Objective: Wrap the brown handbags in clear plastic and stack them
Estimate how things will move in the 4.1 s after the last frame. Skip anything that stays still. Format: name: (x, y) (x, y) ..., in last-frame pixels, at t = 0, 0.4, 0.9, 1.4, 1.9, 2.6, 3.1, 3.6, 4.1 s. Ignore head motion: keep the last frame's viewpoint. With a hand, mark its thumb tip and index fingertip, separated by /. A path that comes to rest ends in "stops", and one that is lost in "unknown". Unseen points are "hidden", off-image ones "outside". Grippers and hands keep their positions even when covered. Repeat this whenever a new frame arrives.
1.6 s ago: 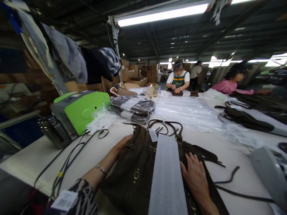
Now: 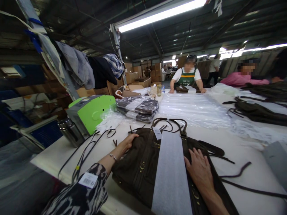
right hand: (186, 158)/(190, 151) (186, 159)/(190, 151) (186, 156)/(189, 149) (186, 157)/(191, 150) (186, 158)/(190, 151) (186, 157)/(190, 151) (185, 156)/(189, 150) (194, 152)/(193, 147) (208, 175)/(207, 164)

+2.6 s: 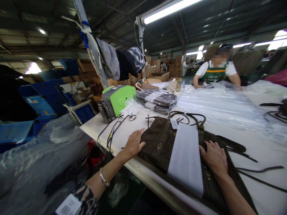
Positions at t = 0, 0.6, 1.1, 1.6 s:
left hand: (144, 142)/(144, 130) (162, 127)/(160, 121) (160, 132)/(158, 125) (143, 138)/(144, 135)
right hand: (201, 147)/(207, 143) (201, 145)/(206, 142) (211, 142)/(211, 139) (224, 163)/(224, 156)

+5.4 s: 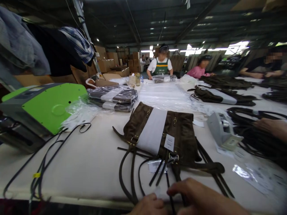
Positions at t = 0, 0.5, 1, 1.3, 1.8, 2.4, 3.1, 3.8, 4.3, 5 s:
brown handbag with white band: (159, 133) (159, 134) (157, 137) (157, 136) (156, 146) (154, 137) (154, 133) (154, 139) (154, 138) (150, 130)
left hand: outside outside/(146, 214) (157, 193)/(158, 188) (133, 125)/(130, 124) (124, 139)/(124, 141) (134, 117)/(136, 116) (134, 111)/(134, 115) (135, 111)/(136, 111) (136, 116)/(137, 115) (130, 116)/(135, 115)
right hand: (176, 199)/(168, 187) outside (196, 149)/(193, 148) (188, 121)/(192, 125) (186, 124)/(188, 128) (181, 113)/(182, 118) (183, 108)/(184, 114) (179, 113)/(183, 112) (172, 114)/(172, 113) (170, 114)/(173, 112)

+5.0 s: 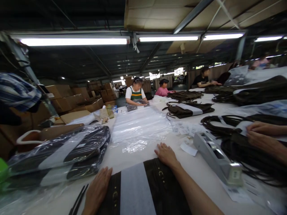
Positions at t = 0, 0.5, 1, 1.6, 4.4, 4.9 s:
brown handbag with white band: (137, 191) (136, 189) outside stops
clear plastic bag: hidden hidden (136, 128) (137, 126) (140, 143) (148, 158)
left hand: (99, 181)/(109, 172) (111, 169)/(112, 160) (138, 138)/(139, 137) (133, 136)/(133, 136) (118, 98)/(113, 96) (171, 213)/(171, 179)

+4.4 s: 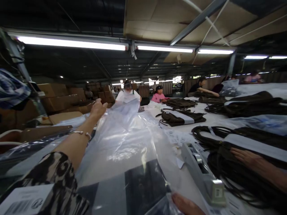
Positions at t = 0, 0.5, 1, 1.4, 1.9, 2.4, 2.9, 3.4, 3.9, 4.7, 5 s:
clear plastic bag: (126, 152) (128, 170) (124, 171) (90, 204) (128, 198) (117, 203) outside outside outside hidden hidden
left hand: (107, 103)/(102, 100) outside/(148, 197) (135, 169)/(135, 166) (20, 161)/(36, 154) outside outside/(64, 214) unknown

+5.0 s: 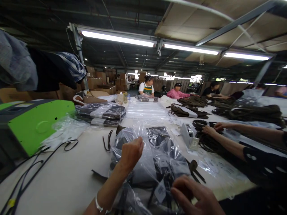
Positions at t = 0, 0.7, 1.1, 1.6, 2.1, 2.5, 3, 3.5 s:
clear plastic bag: (146, 164) (149, 161) (146, 165) (142, 139) (135, 150) (134, 153) (132, 153) (133, 141)
left hand: (141, 143)/(140, 145) (104, 161)/(108, 162) (141, 163)/(145, 152) (94, 146)/(95, 148) (89, 152)/(88, 147) (90, 156)/(88, 154) stops
right hand: (171, 191)/(172, 196) (183, 156)/(182, 160) (159, 157)/(161, 157) (188, 145)/(189, 146) (173, 179)/(173, 181) (170, 184)/(166, 174) (164, 188)/(163, 189) (169, 159)/(171, 160)

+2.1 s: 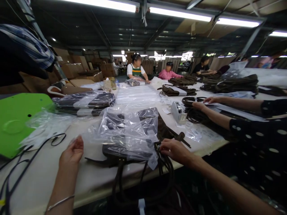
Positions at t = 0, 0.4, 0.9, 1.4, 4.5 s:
clear plastic bag: (126, 133) (125, 135) (124, 136) (123, 125) (131, 98)
left hand: (78, 142)/(75, 139) (80, 146)/(77, 145) stops
right hand: (162, 150)/(162, 151) (160, 154)/(157, 147) (155, 158)/(155, 159) (159, 135)/(161, 135) (163, 73)/(163, 77)

